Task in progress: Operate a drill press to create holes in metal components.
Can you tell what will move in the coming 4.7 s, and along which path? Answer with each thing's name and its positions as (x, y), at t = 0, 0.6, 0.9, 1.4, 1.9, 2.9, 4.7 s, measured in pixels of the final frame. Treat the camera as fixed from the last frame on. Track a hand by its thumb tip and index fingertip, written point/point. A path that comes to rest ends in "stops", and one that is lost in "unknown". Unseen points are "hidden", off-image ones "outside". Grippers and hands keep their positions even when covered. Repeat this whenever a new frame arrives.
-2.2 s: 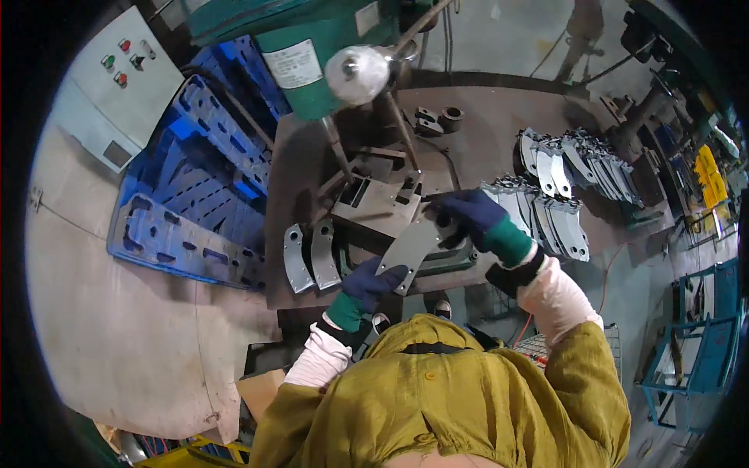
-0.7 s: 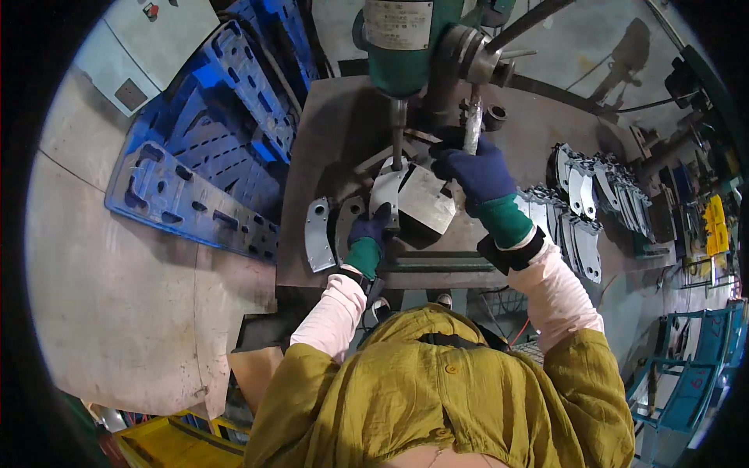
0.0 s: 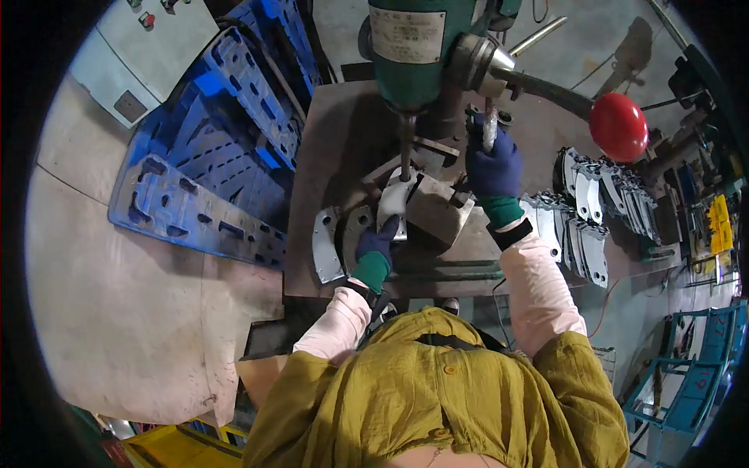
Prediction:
drill press feed handle with wrapped grip: (489, 123) (484, 114) (482, 114) (538, 97) stops
curved metal plate: (394, 204) (388, 208) (388, 202) (392, 208) (420, 212) (401, 196) (390, 202)
left hand: (392, 217)/(391, 221) (394, 216)/(392, 226) (384, 218)/(383, 223) (408, 226)/(405, 224) (427, 229)/(421, 220) (414, 216)/(404, 220) (395, 216)/(404, 230)
right hand: (474, 134)/(480, 119) (477, 129)/(482, 111) (463, 128)/(472, 113) (406, 218)/(408, 163) (402, 41)/(417, 20) (347, 318)/(347, 291) (448, 234)/(449, 225)

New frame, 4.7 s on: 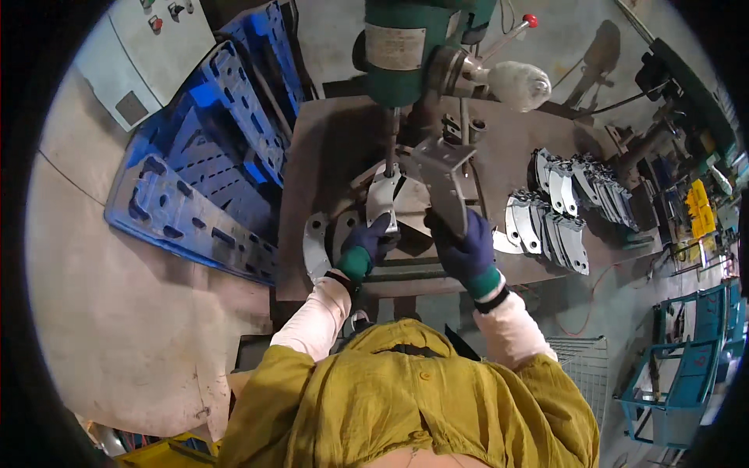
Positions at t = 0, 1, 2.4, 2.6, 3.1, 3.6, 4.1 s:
curved metal plate: (446, 185) (469, 219) (459, 221) stops
left hand: (385, 215)/(393, 229) (393, 234)/(391, 229) (398, 23)/(406, 18) (417, 32)/(422, 24) (390, 50)/(397, 41) (433, 74)/(439, 65) (356, 97)/(361, 88)
right hand: (437, 222)/(437, 213) (464, 261)/(467, 255) (562, 284)/(563, 271) (559, 329)/(555, 321) (528, 325)/(519, 323) (517, 335)/(516, 333) (505, 334)/(493, 335)

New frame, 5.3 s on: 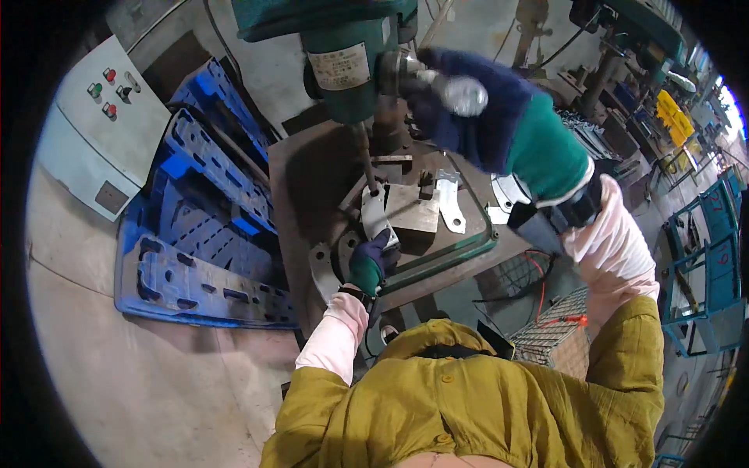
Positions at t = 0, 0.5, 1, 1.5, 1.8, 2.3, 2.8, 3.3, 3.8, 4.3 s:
drill press feed handle with wrapped grip: (448, 89) (424, 130) (425, 126) (422, 125) (429, 125) (429, 123) (431, 99) (425, 119) (445, 84) (451, 56)
curved metal plate: (374, 215) (373, 216) (373, 217) (370, 217) (374, 216) (374, 217) (371, 219) (371, 218) (373, 215) (336, 267)
left hand: (385, 232)/(391, 237) (381, 229)/(386, 237) (383, 258)/(379, 247) (380, 249)/(378, 245) (382, 236)/(387, 241) (382, 236)/(385, 243) (378, 235)/(382, 239) (375, 229)/(381, 240) (375, 227)/(383, 234) (334, 288)/(325, 291)
right hand: (459, 64)/(421, 68) (412, 169)/(407, 167) (415, 160)/(417, 152) (414, 150)/(418, 140) (422, 145)/(424, 134) (422, 139)/(423, 122) (420, 103)/(427, 93) (412, 138)/(422, 133) (426, 51)/(383, 96) (470, 171)/(460, 172)

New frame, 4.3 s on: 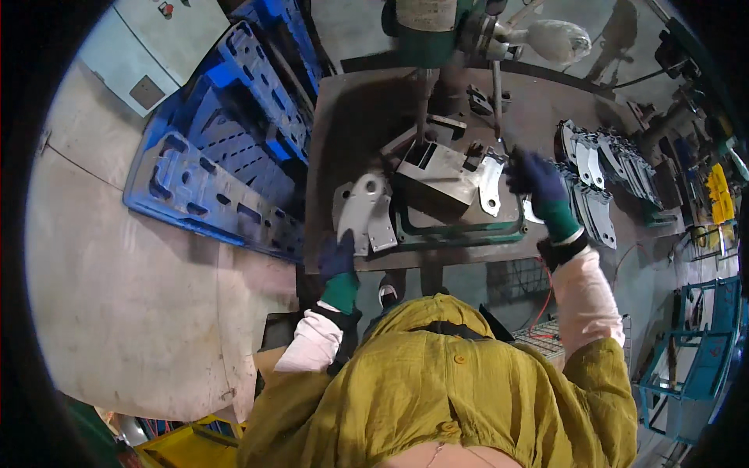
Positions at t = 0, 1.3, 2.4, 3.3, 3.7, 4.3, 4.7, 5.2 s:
drill press feed handle with wrapped grip: (541, 40) (541, 40) (509, 112) (507, 95) (510, 98) (510, 68) (483, 69) (514, 83)
curved metal plate: (489, 185) (459, 214) (414, 172) (415, 174) (412, 172) (407, 177) stops
left hand: (352, 230)/(341, 231) (454, 250)/(449, 228) (418, 178)/(419, 193) (422, 182)/(402, 195) (422, 181)/(415, 200) (410, 185)/(410, 205) (389, 188)/(386, 193) (404, 191)/(386, 189)
right hand: (524, 157)/(512, 156) (494, 181)/(483, 178) (499, 123)/(476, 117) (488, 108)/(495, 98) (496, 107)/(500, 96) (494, 66)/(506, 51) (470, 101)/(473, 89) (510, 48)/(466, 49)

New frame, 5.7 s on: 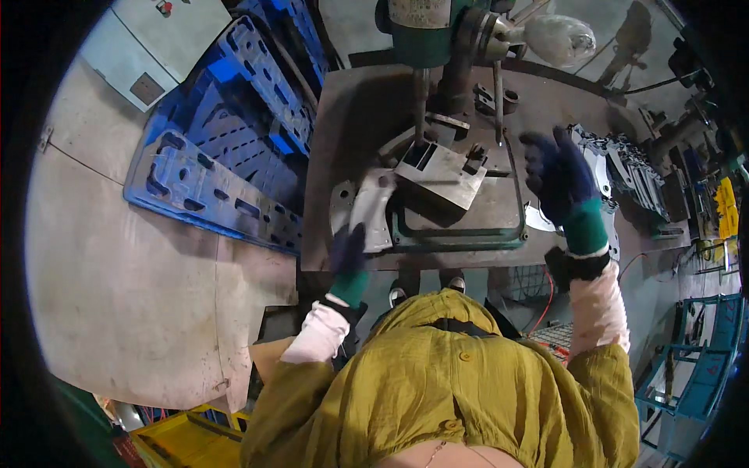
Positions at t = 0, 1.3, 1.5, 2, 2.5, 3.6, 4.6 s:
drill press feed handle with wrapped grip: (544, 37) (544, 37) (544, 37) (544, 37) (544, 37) (507, 110) (490, 91)
curved metal plate: (370, 205) (340, 217) stops
curved metal plate: hidden (550, 192) (550, 192) (550, 201) (423, 201) (410, 174) (408, 175)
left hand: (362, 226)/(354, 227) (323, 231)/(305, 222) (342, 225)/(324, 223) (444, 254)/(453, 245) (426, 235)/(433, 225) (410, 184)/(410, 187) (407, 194)/(403, 197)
right hand: (560, 134)/(533, 138) (519, 203)/(523, 208) (517, 219)/(522, 210) (553, 214)/(547, 207) (448, 244)/(445, 233) (514, 94)/(474, 89) (482, 112)/(487, 102)

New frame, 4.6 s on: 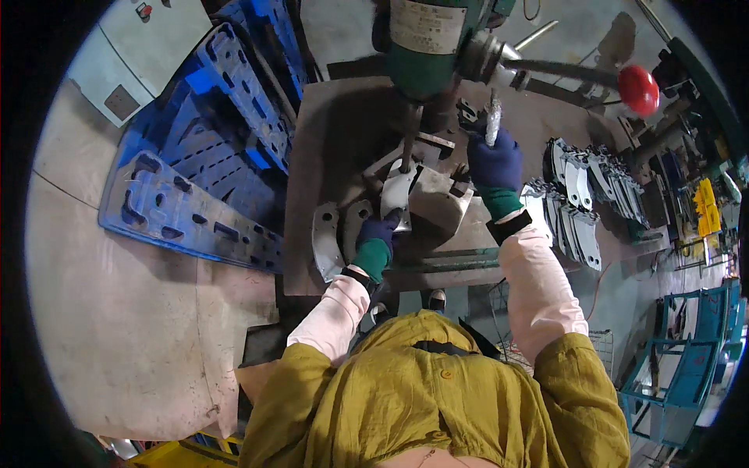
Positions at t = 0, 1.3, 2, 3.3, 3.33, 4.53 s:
drill press feed handle with wrapped grip: (493, 119) (501, 119) (515, 116) (572, 105) stops
curved metal plate: (397, 195) (403, 194) (409, 192) (430, 199) (412, 192) (408, 190)
left hand: (396, 214)/(391, 216) (396, 208)/(399, 221) (415, 205)/(413, 222) (423, 214)/(401, 193) (419, 214)/(398, 195) (413, 205)/(414, 213)
right hand: (480, 138)/(485, 127) (483, 129)/(487, 119) (497, 131)/(496, 127) (430, 38)/(441, 35) (426, 38)/(435, 36) (558, 234)/(575, 218)

